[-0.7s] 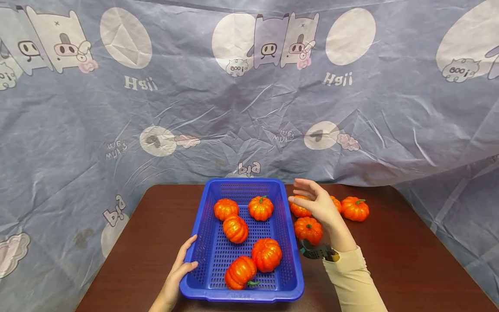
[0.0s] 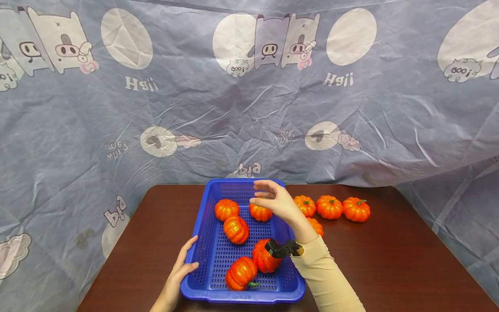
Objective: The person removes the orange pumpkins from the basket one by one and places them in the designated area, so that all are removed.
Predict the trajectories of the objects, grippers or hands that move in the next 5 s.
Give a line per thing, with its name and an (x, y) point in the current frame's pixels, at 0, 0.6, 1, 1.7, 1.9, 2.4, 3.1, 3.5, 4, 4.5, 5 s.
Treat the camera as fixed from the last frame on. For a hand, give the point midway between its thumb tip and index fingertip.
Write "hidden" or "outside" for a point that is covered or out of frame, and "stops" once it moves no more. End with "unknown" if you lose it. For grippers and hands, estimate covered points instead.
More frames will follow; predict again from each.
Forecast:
orange pumpkin: (236, 230) (236, 230) (236, 230) (235, 230) (235, 230) (238, 231) (234, 226) (238, 212) (265, 198) (296, 199) (320, 209)
right hand: (259, 192) (241, 206) (238, 211) (238, 225) (238, 228) (242, 230) (238, 220) (246, 206) (272, 196) (306, 196) (328, 207)

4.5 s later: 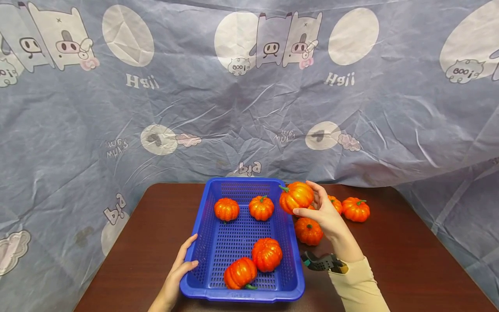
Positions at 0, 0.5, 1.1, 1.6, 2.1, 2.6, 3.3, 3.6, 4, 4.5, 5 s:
orange pumpkin: (297, 198) (321, 209) (337, 220) (340, 228) (338, 231) stops
right hand: (307, 196) (328, 207) (346, 218) (349, 230) (346, 234) (351, 232) (334, 202) (314, 188) (287, 182) (268, 187) (266, 195)

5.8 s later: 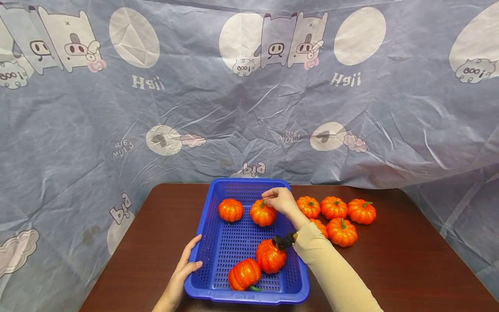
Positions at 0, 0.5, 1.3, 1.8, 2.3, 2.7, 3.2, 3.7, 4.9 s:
orange pumpkin: (263, 213) (268, 204) (312, 206) (343, 216) (371, 228) (377, 233) stops
right hand: (270, 200) (278, 190) (324, 190) (358, 200) (390, 215) (396, 220) (388, 222) (389, 217) (330, 193)

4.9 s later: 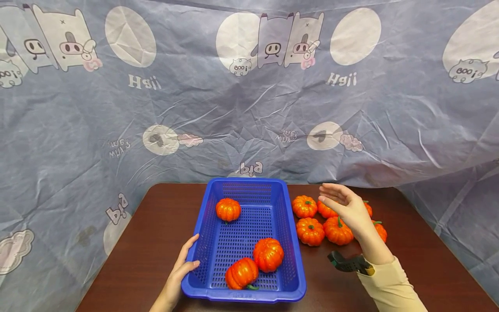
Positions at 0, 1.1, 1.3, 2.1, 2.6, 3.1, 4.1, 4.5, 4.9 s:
orange pumpkin: (242, 274) (242, 274) (242, 274) (242, 274) (242, 274) (242, 276) (238, 269) (235, 253) (247, 231)
right hand: (327, 192) (262, 229) (254, 237) (241, 260) (245, 264) (248, 270) (246, 265) (245, 248) (259, 221)

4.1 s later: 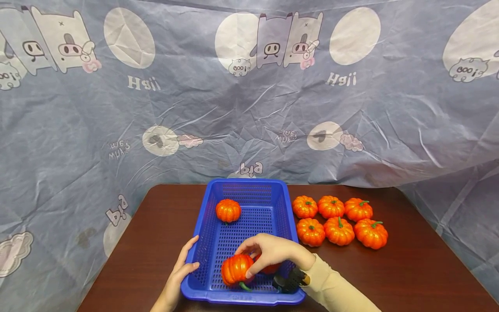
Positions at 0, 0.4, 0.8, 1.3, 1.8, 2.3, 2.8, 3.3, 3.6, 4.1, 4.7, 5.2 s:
orange pumpkin: (238, 270) (235, 254) (246, 232) (273, 222) (306, 224) (320, 239) (323, 258) (321, 264) stops
right hand: (246, 267) (245, 250) (259, 222) (290, 210) (324, 210) (337, 226) (340, 245) (335, 252) (336, 250) (344, 242) (321, 214) (283, 214)

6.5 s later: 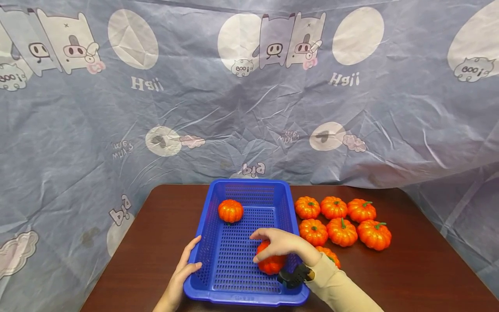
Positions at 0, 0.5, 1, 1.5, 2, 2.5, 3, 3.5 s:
orange pumpkin: (271, 257) (268, 263) (256, 248) (267, 233) (303, 223) (333, 230) (357, 236) (363, 252)
right hand: (257, 250) (261, 257) (256, 240) (272, 223) (312, 214) (346, 223) (367, 232) (376, 251)

